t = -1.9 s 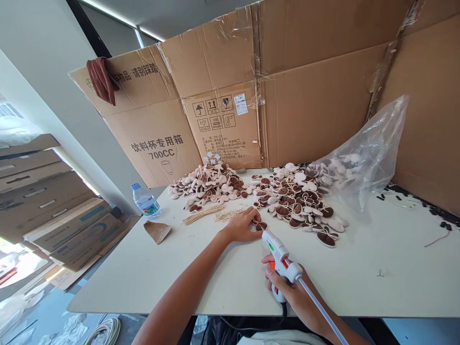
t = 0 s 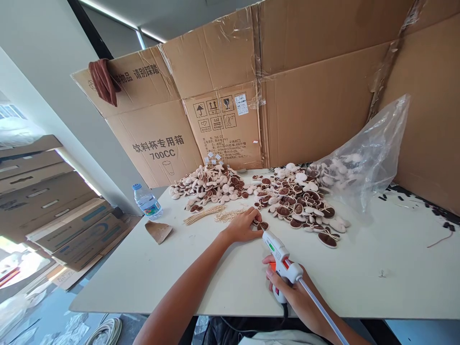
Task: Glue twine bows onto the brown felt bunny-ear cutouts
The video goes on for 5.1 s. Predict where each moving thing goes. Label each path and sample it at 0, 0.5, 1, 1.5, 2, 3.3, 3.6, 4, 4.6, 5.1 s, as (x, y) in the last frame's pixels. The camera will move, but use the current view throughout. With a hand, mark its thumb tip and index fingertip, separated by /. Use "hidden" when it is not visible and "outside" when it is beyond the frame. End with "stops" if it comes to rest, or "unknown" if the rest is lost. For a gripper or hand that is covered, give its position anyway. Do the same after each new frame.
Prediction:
left hand: (264, 232)/(260, 223) (264, 232)/(260, 223) (254, 210)/(257, 216) (255, 211)/(255, 213) (253, 209)/(255, 210) (248, 205)/(251, 210) stops

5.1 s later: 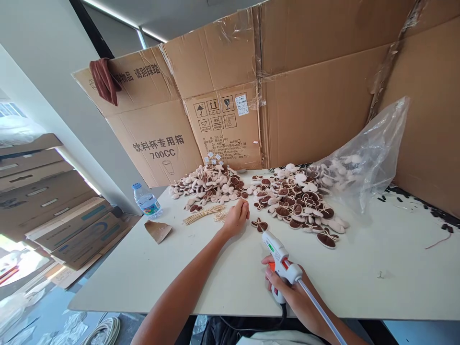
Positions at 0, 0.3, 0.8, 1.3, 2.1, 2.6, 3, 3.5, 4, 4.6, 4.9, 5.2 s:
white hot glue gun: (280, 260) (280, 260) (281, 259) (280, 260) (281, 260) (280, 260) (280, 259) (283, 260) (279, 272) stops
left hand: (247, 204)/(248, 211) (246, 204)/(247, 211) (246, 203)/(246, 207) (245, 203)/(247, 209) (247, 204)/(247, 213) (246, 204)/(246, 209) (246, 203)/(246, 208) (253, 211)/(251, 212) (262, 223)/(257, 222) (262, 230)/(260, 217) stops
right hand: (268, 266)/(263, 266) (268, 266)/(263, 266) (268, 266)/(263, 266) (267, 266)/(263, 266) (268, 267)/(263, 266) (268, 266)/(263, 266) (268, 266)/(263, 266) (270, 265)/(264, 264) (266, 281)/(258, 276) (265, 288)/(257, 280) stops

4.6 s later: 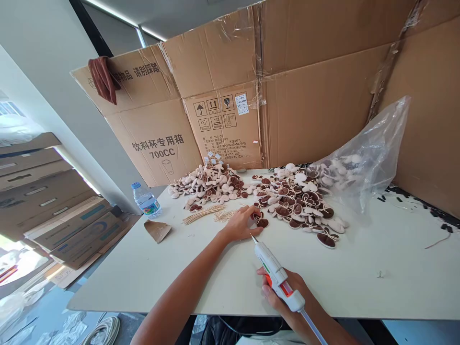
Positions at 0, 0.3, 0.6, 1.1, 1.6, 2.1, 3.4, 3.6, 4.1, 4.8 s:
left hand: (261, 229)/(260, 217) (262, 229)/(261, 219) (262, 229)/(261, 221) (264, 228)/(260, 224) (263, 228)/(260, 222) (264, 227)/(260, 223) (265, 229)/(261, 217) (265, 227)/(262, 212) (263, 189)/(257, 182) (234, 204)/(235, 196)

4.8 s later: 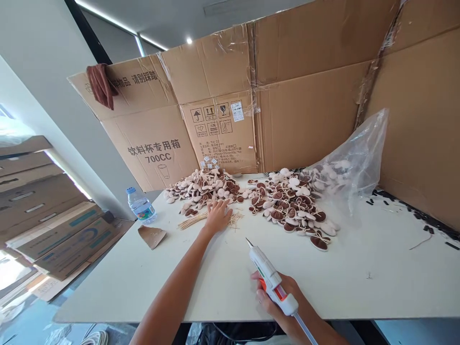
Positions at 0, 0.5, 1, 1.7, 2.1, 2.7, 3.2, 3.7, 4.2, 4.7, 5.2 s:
white hot glue gun: (271, 278) (271, 277) (273, 269) (277, 260) (278, 259) (283, 255) stops
brown felt bunny cutout: hidden (222, 205) (223, 196) (233, 208) (238, 208) (255, 221) (258, 225) stops
left hand: (230, 209)/(231, 201) (224, 208)/(223, 203) (230, 201)/(229, 197) (238, 205)/(243, 206) (243, 211)/(240, 200) (255, 223)/(254, 218) (261, 229)/(255, 223) stops
right hand: (257, 288)/(252, 283) (257, 289)/(252, 284) (261, 277)/(254, 273) (266, 266)/(259, 259) (267, 264)/(260, 260) (270, 259)/(264, 258) (270, 262)/(263, 264) (269, 263)/(265, 266) (268, 264)/(266, 269) (269, 262)/(267, 271) (267, 266)/(268, 272)

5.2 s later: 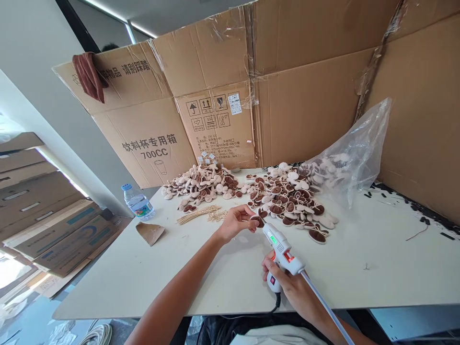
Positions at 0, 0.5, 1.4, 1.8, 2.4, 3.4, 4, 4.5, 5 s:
brown felt bunny cutout: (257, 221) (257, 221) (250, 230) stops
left hand: (259, 224)/(253, 219) (259, 223)/(252, 218) (241, 210)/(238, 216) (231, 217)/(232, 215) (234, 211)/(236, 212) (241, 211)/(241, 210) (244, 213)/(243, 211) (244, 211)/(243, 210) (243, 209)/(243, 208)

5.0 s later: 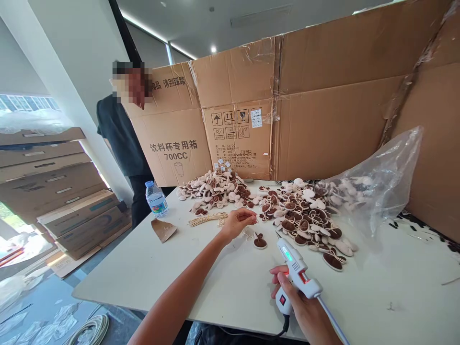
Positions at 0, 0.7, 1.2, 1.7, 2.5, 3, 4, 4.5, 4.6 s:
small twine bow: (251, 229) (260, 235) (260, 235) (258, 228) (254, 232) (255, 230) (259, 234) stops
left hand: (258, 218)/(256, 217) (262, 233)/(264, 233) (261, 234)/(263, 234) (258, 228)/(261, 229) (259, 222)/(256, 222) (261, 227)/(259, 222) (263, 232)/(262, 230) stops

